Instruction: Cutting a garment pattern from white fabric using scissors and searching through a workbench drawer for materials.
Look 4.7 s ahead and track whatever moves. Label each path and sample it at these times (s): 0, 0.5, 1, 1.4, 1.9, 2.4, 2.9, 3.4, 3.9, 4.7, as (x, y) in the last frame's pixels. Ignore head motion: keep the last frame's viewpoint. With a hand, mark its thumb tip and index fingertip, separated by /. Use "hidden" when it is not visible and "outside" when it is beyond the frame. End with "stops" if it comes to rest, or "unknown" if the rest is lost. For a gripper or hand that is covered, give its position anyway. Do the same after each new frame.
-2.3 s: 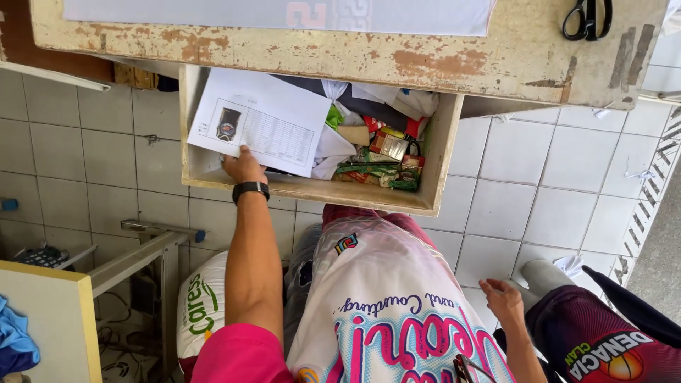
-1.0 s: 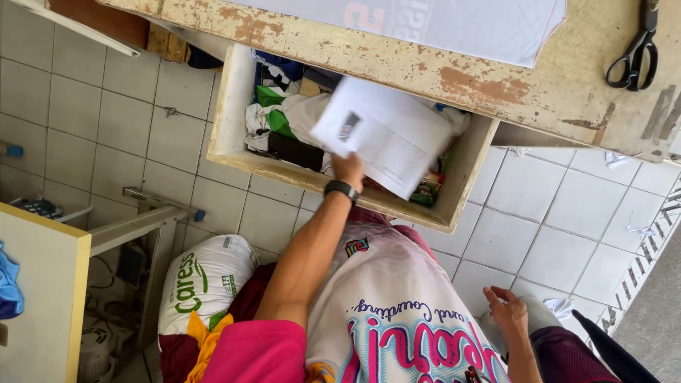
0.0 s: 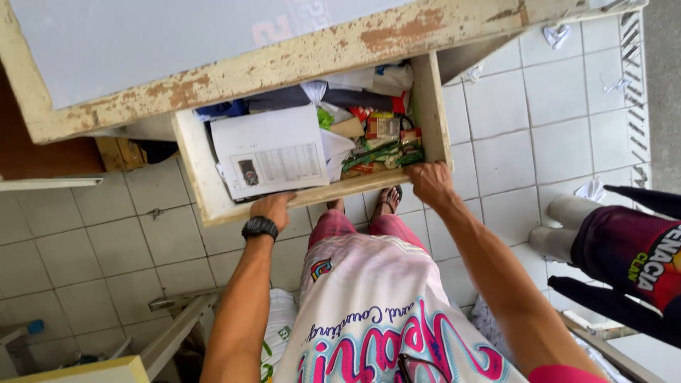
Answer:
cream wooden drawer: (314, 144) (322, 157) (327, 148) (326, 145) (323, 139) stops
printed paper sheet: (270, 152) (270, 152) (270, 152) (270, 152) (270, 152) (270, 152) (267, 205) (259, 197) (254, 192) (272, 201)
tied grey fabric roll: (314, 98) (314, 98) (314, 98) (314, 98) (305, 120) (268, 112) stops
white paper pattern piece: (349, 80) (349, 80) (347, 89) (305, 124) (295, 87) stops
lime green cloth: (323, 117) (323, 117) (323, 117) (323, 117) (323, 117) (323, 117) (301, 156) (312, 154) stops
green patterned strap: (378, 157) (378, 157) (378, 157) (378, 157) (378, 157) (378, 157) (378, 157) (378, 157) (370, 164) (373, 177)
red cardboard packet: (382, 126) (382, 126) (382, 126) (382, 126) (382, 126) (382, 126) (382, 126) (382, 159) (384, 158) (387, 156)
left hand: (280, 212)/(294, 196) (294, 246)/(305, 229) (361, 115)/(362, 64) (341, 149)/(343, 134) (350, 125)/(356, 107) (353, 150)/(359, 122) (322, 205)/(335, 193) (323, 202)/(325, 207) (323, 194)/(326, 202) (346, 186)/(349, 193)
right hand: (415, 177)/(408, 178) (424, 213)/(415, 211) (413, 226)/(410, 203) (412, 225)/(410, 207) (415, 226)/(411, 207) (416, 224)/(410, 207) (406, 232)/(411, 207) (396, 187)/(396, 147) (393, 166)/(389, 148) (380, 192)/(379, 176)

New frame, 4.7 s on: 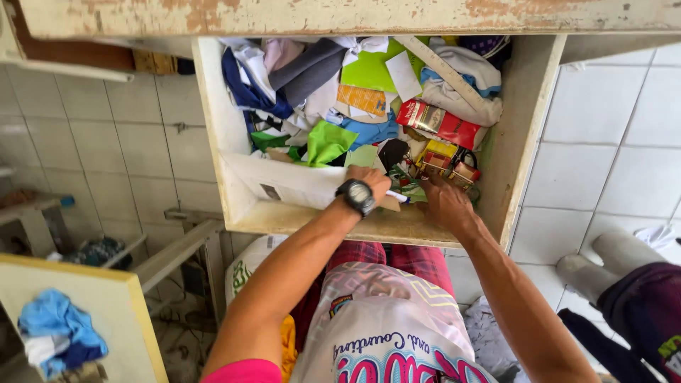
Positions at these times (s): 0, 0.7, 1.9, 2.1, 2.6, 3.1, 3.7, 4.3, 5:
cream wooden drawer: (367, 133) (367, 133) (382, 133) (371, 145) stops
printed paper sheet: (289, 183) (311, 179) stops
white paper pattern piece: (346, 64) (346, 64) (346, 64) (346, 64) (271, 42) (278, 61) (258, 63) (289, 80) (286, 61)
green patterned strap: (410, 183) (414, 199) stops
white cloth with blue trim: (463, 85) (470, 109) (429, 128) stops
left hand: (377, 187)/(378, 195) (453, 97)/(454, 94) (462, 101)/(466, 78) (438, 77)/(462, 60) (334, 15)/outside (327, 21)/(336, 8) (309, 45)/(308, 39) (341, 94)/(349, 46) (330, 108)/(334, 61)
right hand: (413, 204)/(418, 184) (431, 217)/(435, 202) (445, 209)/(455, 208) (446, 209)/(460, 208) (442, 207)/(457, 207) (438, 208)/(453, 208) (436, 210)/(453, 209) (436, 209)/(450, 210) (431, 214)/(436, 216)

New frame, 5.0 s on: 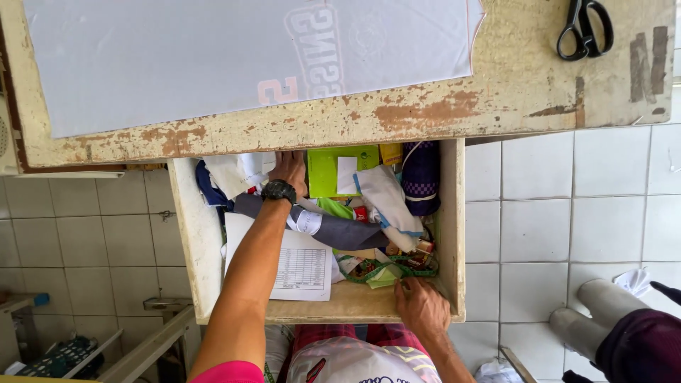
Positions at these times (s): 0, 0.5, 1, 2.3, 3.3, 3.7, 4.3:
brown curved template: hidden hidden (337, 221) (439, 20) (439, 55) stops
left hand: (300, 190)/(300, 151) (295, 175)/(293, 171) (314, 235)/(306, 229) (405, 57)/(401, 7) (414, 85)/(404, 54) (415, 89)/(405, 55) (461, 102)/(459, 75)
right hand: (397, 284)/(404, 285) (387, 298)/(399, 295) (403, 307)/(396, 307) (475, 14)/(484, 20) (468, 51)/(477, 54) stops

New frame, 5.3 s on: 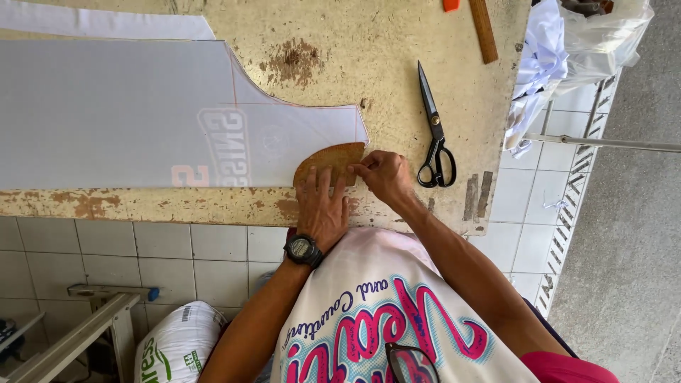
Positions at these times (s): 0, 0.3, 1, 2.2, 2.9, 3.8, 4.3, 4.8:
brown curved template: (330, 163) (331, 162) (326, 163) (315, 173) (321, 164) (329, 162) (329, 161) (346, 161)
orange tailor's chalk: (451, 4) (451, 4) outside (301, 163) (330, 142) (361, 140) (356, 140) (381, 97)
left hand: (346, 198)/(345, 172) (347, 197)/(344, 172) (365, 191)/(343, 155) (361, 190)/(343, 156) (365, 184)/(349, 151) (367, 184)/(357, 148) (366, 184)/(359, 150) (341, 183)/(341, 156)
right hand: (353, 169)/(362, 168) (355, 170)/(362, 171) outside (319, 163)/(309, 162) (346, 142)/(340, 144) (379, 139)/(372, 144) (373, 139)/(365, 143) (393, 103)/(391, 104)

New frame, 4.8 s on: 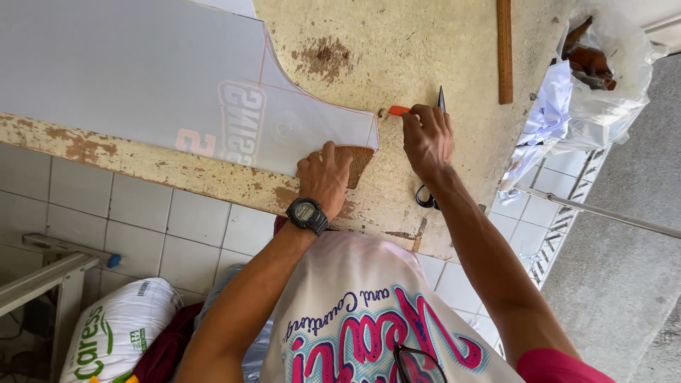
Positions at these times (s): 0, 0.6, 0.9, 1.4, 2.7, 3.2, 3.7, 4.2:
brown curved template: (351, 164) (328, 67) (330, 8) stops
black tailor's scissors: (437, 154) (442, 151) (443, 185) (338, 250) (269, 207) stops
left hand: (341, 184)/(348, 157) (307, 75)/(311, 67) (330, 48)/(337, 21) (289, 202)/(316, 196) (255, 228)/(272, 232) (257, 230)/(273, 234) (257, 229)/(273, 233) (283, 239)/(308, 226)
right hand: (409, 118)/(406, 119) (429, 193)/(442, 173) (422, 210)/(436, 204) (304, 271)/(331, 264) (236, 229)/(245, 231) stops

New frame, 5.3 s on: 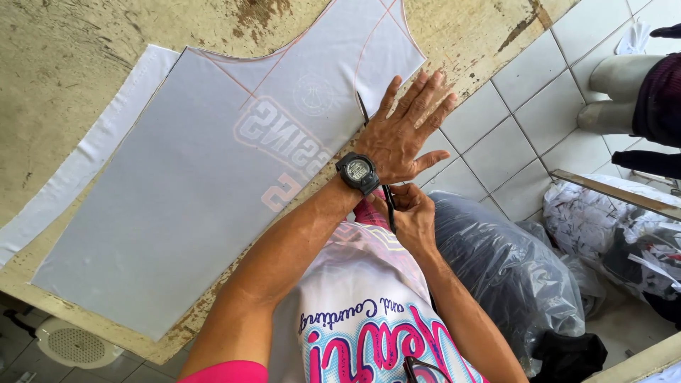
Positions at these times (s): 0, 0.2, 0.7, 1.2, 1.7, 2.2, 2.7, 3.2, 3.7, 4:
black tailor's scissors: (380, 162) (376, 159) (369, 157) (365, 151) (356, 146) (349, 132) (344, 115) (349, 123) (472, 119) outside
white printed fabric panel: (213, 170) (212, 169) (216, 174) (216, 159) (210, 158) (216, 150) (217, 135) (217, 138) (184, 187) (198, 171)
left hand: (452, 155)/(454, 96) (446, 145)/(446, 88) (441, 152)/(447, 93) (425, 156)/(437, 97) (423, 160)/(440, 101) (412, 156)/(435, 102) (408, 149)/(437, 97) (386, 84)/(393, 32) (385, 133)/(375, 99) (419, 76)/(403, 42)
right hand: (372, 199)/(385, 194) (367, 194)/(383, 192) (358, 190)/(376, 196) (346, 182)/(363, 186) (336, 174)/(350, 175) (326, 160)/(340, 168) (318, 143)/(332, 154) (328, 153)/(342, 168) (466, 154)/(473, 158) (533, 33)/outside

